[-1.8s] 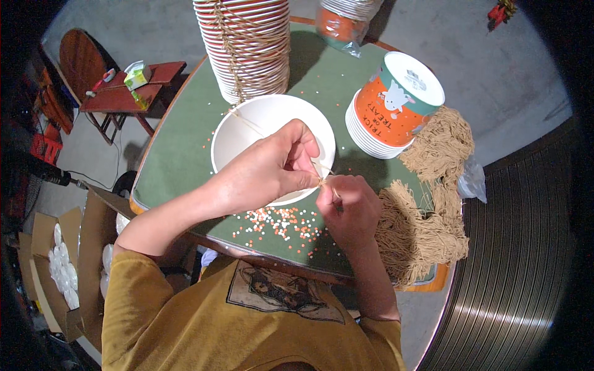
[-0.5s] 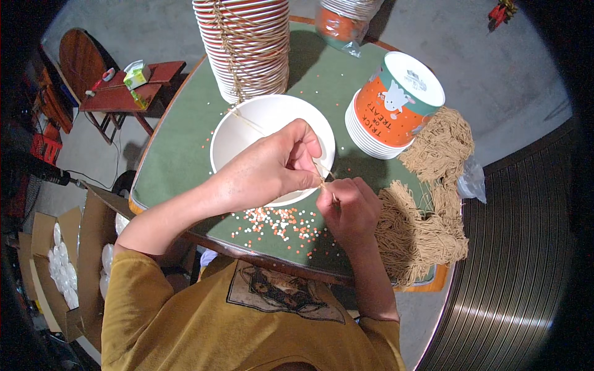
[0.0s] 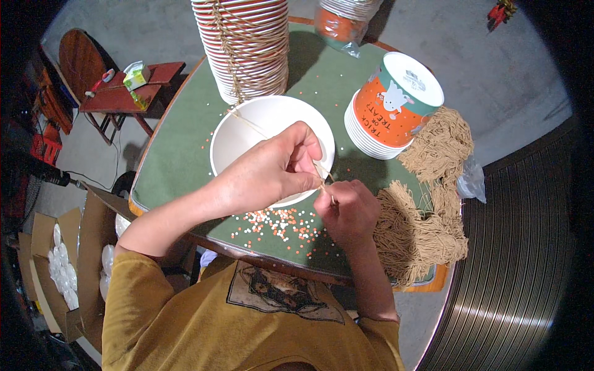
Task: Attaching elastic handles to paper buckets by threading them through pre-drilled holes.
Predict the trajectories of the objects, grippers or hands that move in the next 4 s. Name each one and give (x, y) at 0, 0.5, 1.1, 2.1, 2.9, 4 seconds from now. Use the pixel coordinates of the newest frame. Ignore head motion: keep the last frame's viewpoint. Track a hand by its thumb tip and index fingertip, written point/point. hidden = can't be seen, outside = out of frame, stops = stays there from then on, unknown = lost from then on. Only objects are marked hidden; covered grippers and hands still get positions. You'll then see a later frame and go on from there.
orange Halloween paper bucket: (269, 143) (270, 142) (269, 143) (270, 143) (273, 127) (282, 142)
tan elastic string: (323, 184) (323, 182) (323, 181) (316, 200) (287, 196) hidden
left hand: (315, 183)/(313, 160) (314, 183)/(314, 161) (311, 180)/(318, 167) (300, 221)/(299, 209) (269, 177)/(281, 183) (240, 157)/(235, 117)
right hand: (320, 192)/(328, 189) (319, 191)/(328, 189) (329, 189)/(333, 186) (306, 226)/(309, 220) (278, 237)/(277, 232) (353, 120)/(351, 125)

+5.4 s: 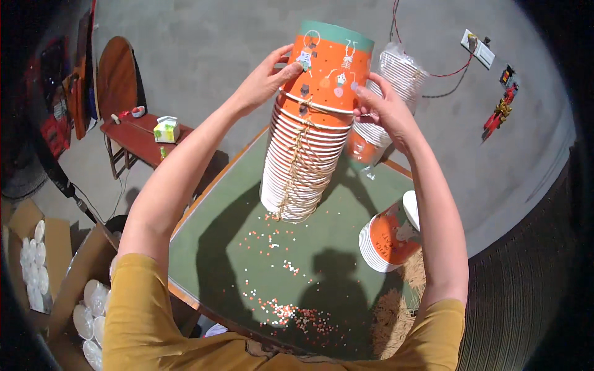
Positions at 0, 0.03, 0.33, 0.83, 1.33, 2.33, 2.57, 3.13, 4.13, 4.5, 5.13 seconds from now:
orange Halloween paper bucket: (329, 69) (328, 72) (325, 76) (326, 105) stops
orange Halloween paper bucket: hidden hidden hidden hidden hidden (410, 236) (415, 243) (354, 220) (343, 275) (339, 269) (325, 257)
orange Halloween paper bucket: (397, 230) (397, 230) (397, 230) (397, 230) (404, 229) (452, 237) (456, 253) (446, 268) (430, 282) stops
tan elastic string: hidden hidden hidden hidden hidden hidden hidden hidden (367, 322) (352, 333) (373, 329)
left hand: (301, 63)/(294, 45) (300, 66)/(294, 48) (299, 73)/(292, 53) (269, 86)/(263, 66) (349, 246)/(344, 232) (416, 232)/(420, 229) (425, 230)/(428, 235) (318, 167)/(327, 167) (337, 290)/(341, 285) (326, 271)/(332, 264) (307, 247)/(318, 242)
right hand: (358, 84)/(362, 75) (357, 89)/(362, 79) (352, 96)/(361, 84) (387, 145)/(390, 125) (418, 212)/(425, 211) (478, 260)/(481, 259) (474, 285)/(476, 283) (454, 304)/(454, 298) (368, 326)/(372, 320) (292, 336)/(296, 333) (334, 287)/(340, 284)

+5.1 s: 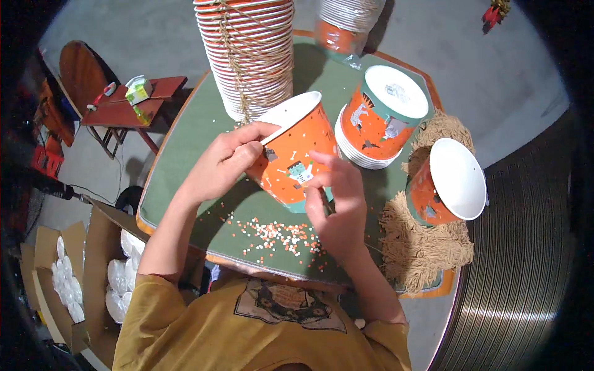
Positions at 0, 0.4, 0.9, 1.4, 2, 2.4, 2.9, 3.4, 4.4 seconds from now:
orange Halloween paper bucket: (290, 152) (289, 150) (290, 148) (295, 147) (290, 151) (296, 154) (302, 150) stops
tan elastic string: (371, 247) (368, 244) (368, 244) (370, 244) (372, 244) (319, 188) (335, 186) (339, 183) (337, 161)
left hand: (260, 143)/(280, 136) (244, 145)/(268, 137) (256, 138)/(276, 132) (270, 140)/(284, 139) (296, 191)/(312, 171) (308, 193)/(320, 178) (331, 180)/(327, 180) (339, 176)/(330, 174) (329, 156)/(321, 154)
right hand: (312, 191)/(316, 186) (295, 200)/(298, 191) (299, 196)/(301, 189) (322, 179)/(328, 173) (317, 184)/(323, 186) (325, 189)/(330, 190) (341, 189)/(346, 188) (345, 184)/(349, 185) (347, 174)/(354, 161)

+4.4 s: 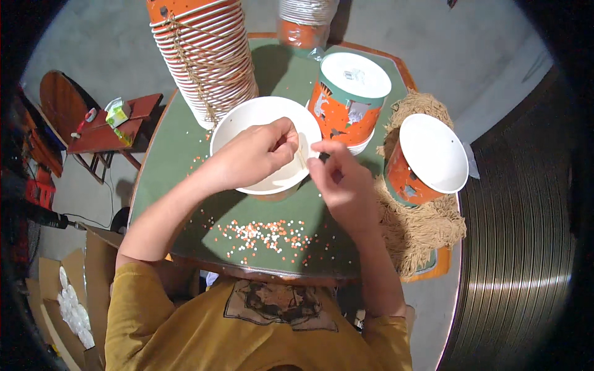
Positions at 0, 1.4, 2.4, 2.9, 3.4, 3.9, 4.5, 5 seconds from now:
tan elastic string: (303, 153) (335, 166) (316, 161) stops
left hand: (293, 149)/(286, 149) (323, 160)/(319, 173) (314, 157)/(322, 158) (309, 158)/(318, 151) (310, 158)/(313, 155) (310, 163)/(317, 150) (306, 166)/(305, 160) (302, 167)/(302, 164)
right hand: (314, 165)/(320, 151) (339, 109)/(328, 113) (315, 177)/(318, 169) (329, 167)/(331, 161) (325, 167)/(328, 168) (317, 167)/(323, 160) (318, 165)/(324, 161) (317, 171)/(322, 166)

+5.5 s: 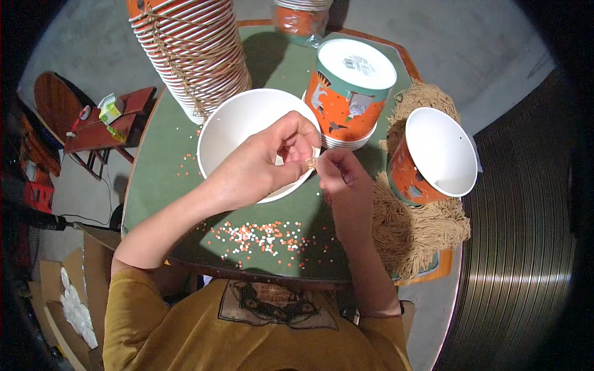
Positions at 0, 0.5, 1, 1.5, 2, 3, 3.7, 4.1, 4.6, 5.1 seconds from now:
orange Halloween paper bucket: (259, 145) (259, 145) (259, 145) (259, 145) (260, 144) (267, 146) (268, 150) (279, 144) (274, 146) (267, 146)
tan elastic string: (312, 163) (314, 164) (315, 166) (315, 165) (311, 175) (296, 213) (275, 234) (255, 231) (281, 225) (353, 198)
left hand: (309, 169)/(311, 149) (311, 168)/(319, 138) (304, 166)/(316, 142) (307, 168)/(314, 147) (300, 160)/(297, 159) (276, 217)/(279, 207) (282, 210)/(293, 217) (259, 178)/(272, 183) (290, 234)/(296, 219) (237, 149)/(223, 158)
right hand: (317, 163)/(320, 163) (317, 170)/(325, 161) (322, 167)/(319, 168) (324, 163)/(323, 164) (320, 179)/(320, 180) (297, 232)/(283, 234) (259, 267)/(253, 266) (249, 275)/(245, 272) (289, 288)/(289, 270) (419, 222)/(411, 218)

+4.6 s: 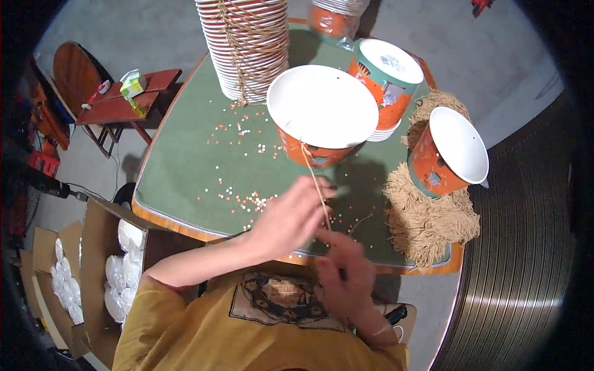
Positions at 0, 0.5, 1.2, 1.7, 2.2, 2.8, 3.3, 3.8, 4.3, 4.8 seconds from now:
orange Halloween paper bucket: (321, 115) (312, 116) (296, 115) (296, 115) (297, 111) stops
tan elastic string: (319, 190) (390, 168) (349, 194) (344, 166) (342, 146) (338, 140) (338, 130) (345, 130) (338, 127) (347, 114)
left hand: (323, 205)/(331, 190) (288, 111)/(271, 120) (336, 210)/(329, 202) (316, 199)/(314, 193) (316, 149)/(318, 136) (316, 147)/(320, 133) (324, 135)/(320, 135) (337, 120)/(332, 120) (344, 133)/(335, 123) (339, 118)/(337, 123)
right hand: (321, 258)/(323, 237) (446, 193)/(441, 187) (386, 158)/(381, 148) (333, 198)/(337, 188) (344, 163)/(352, 165) (332, 155)/(346, 154) (329, 150)/(340, 147) (337, 138)/(343, 133) (343, 128)/(335, 131) (377, 120)/(361, 122)

